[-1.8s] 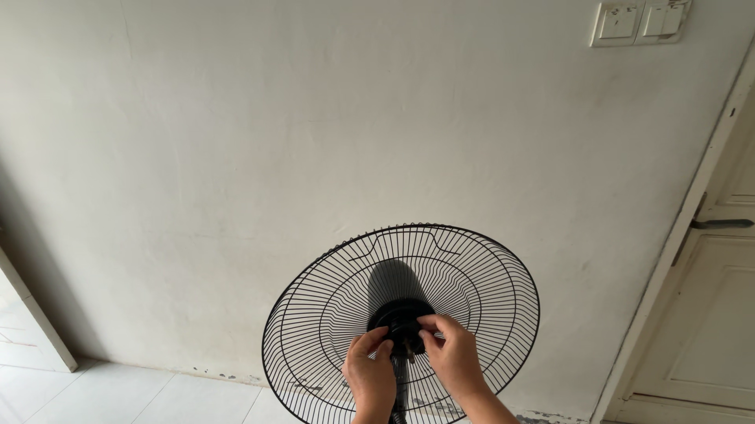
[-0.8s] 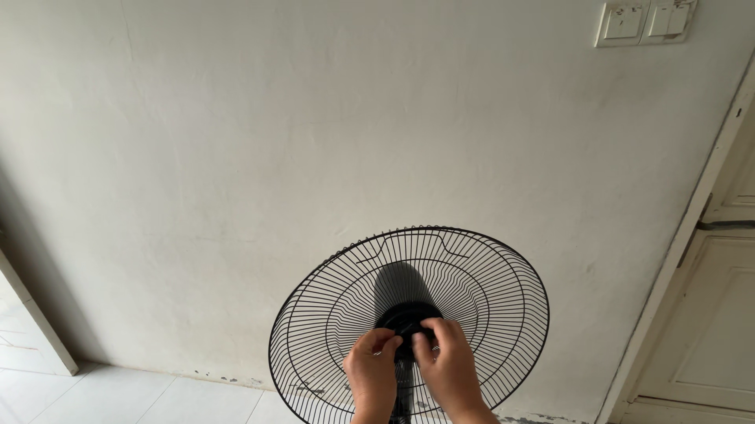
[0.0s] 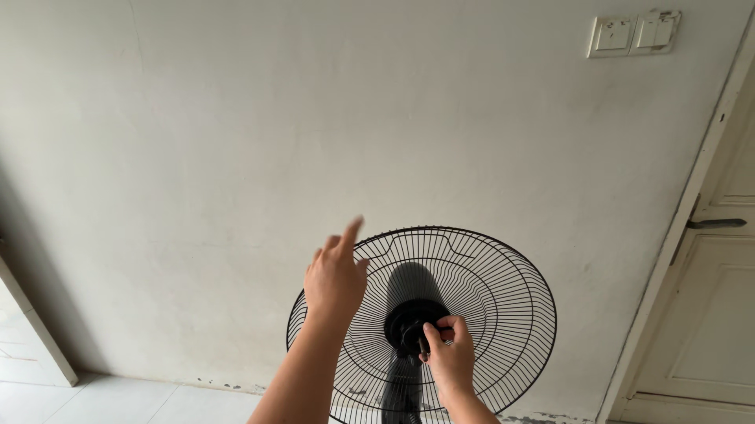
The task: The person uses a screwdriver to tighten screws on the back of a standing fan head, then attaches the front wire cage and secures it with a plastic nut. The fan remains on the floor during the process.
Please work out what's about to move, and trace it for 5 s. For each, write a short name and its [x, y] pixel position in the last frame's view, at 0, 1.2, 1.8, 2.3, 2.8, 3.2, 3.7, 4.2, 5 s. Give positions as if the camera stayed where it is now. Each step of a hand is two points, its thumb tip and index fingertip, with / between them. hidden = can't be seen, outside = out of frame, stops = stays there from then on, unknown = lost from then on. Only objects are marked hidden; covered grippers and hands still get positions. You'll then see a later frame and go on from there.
left hand: [366, 262]/[356, 223] [344, 263]/[359, 247] [344, 267]/[359, 252] [344, 268]/[359, 255] [346, 271]/[358, 253] [387, 329]/[379, 325] [407, 346]/[410, 317] [417, 322]/[408, 316] [402, 323]/[402, 337]
right hand: [426, 325]/[435, 326] [445, 327]/[429, 336] [451, 325]/[412, 351] [445, 329]/[431, 339] [430, 331]/[447, 323] [434, 315]/[435, 332] [428, 316]/[436, 339] [432, 318]/[428, 334] [419, 317]/[430, 345]

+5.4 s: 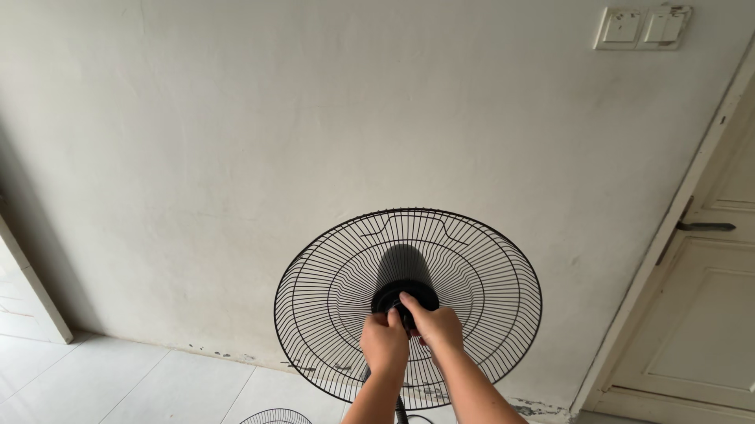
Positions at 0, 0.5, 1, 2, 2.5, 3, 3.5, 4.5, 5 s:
left hand: [392, 310]/[389, 322] [400, 300]/[395, 324] [420, 310]/[377, 310] [421, 309]/[393, 295] [394, 293]/[394, 319] [422, 306]/[391, 306] [401, 290]/[381, 312] [419, 304]/[393, 315] [409, 297]/[398, 333]
right hand: [403, 297]/[417, 326] [417, 302]/[403, 331] [426, 310]/[413, 335] [426, 296]/[420, 332] [412, 297]/[414, 327] [428, 309]/[404, 321] [427, 300]/[412, 334] [434, 319]/[402, 324] [421, 297]/[410, 335]

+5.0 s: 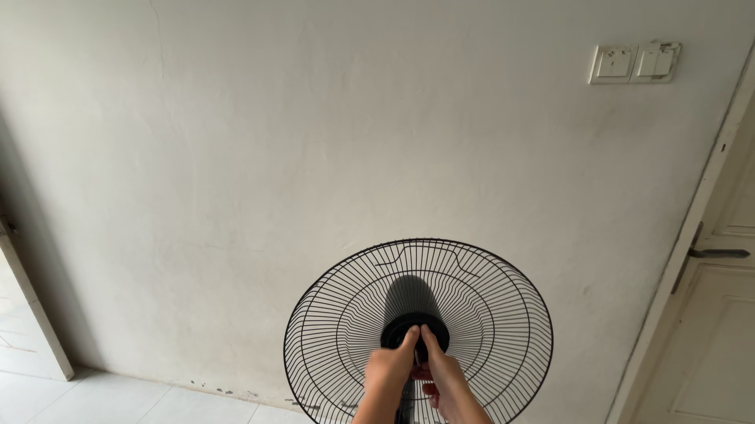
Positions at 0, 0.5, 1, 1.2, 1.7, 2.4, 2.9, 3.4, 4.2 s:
left hand: [416, 329]/[405, 367] [421, 328]/[416, 359] [425, 330]/[398, 351] [434, 335]/[392, 348] [437, 338]/[394, 347] [405, 346]/[391, 350] [278, 384]/[290, 383] [192, 404]/[206, 402] outside
right hand: [429, 329]/[418, 369] [437, 337]/[419, 367] [439, 341]/[422, 368] [443, 350]/[415, 355] [435, 341]/[409, 355] [444, 338]/[413, 360] [375, 402]/[363, 405] [295, 419]/[285, 423] outside

